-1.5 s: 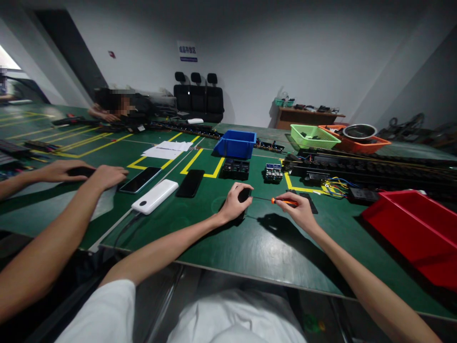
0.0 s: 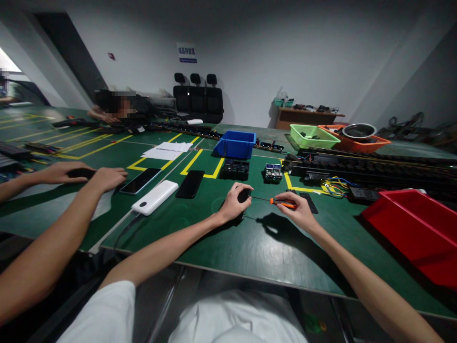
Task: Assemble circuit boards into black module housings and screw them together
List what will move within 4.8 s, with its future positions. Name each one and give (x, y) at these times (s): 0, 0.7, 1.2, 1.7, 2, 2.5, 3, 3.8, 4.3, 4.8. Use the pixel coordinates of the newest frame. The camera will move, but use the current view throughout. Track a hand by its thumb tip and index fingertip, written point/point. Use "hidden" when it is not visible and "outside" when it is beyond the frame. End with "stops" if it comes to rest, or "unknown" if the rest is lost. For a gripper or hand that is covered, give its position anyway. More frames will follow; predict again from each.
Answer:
right hand: (277, 206)/(276, 201) (277, 205)/(276, 203) (276, 208)/(277, 202) (277, 207)/(275, 204) (275, 208)/(274, 205) (275, 209)/(275, 208) stops

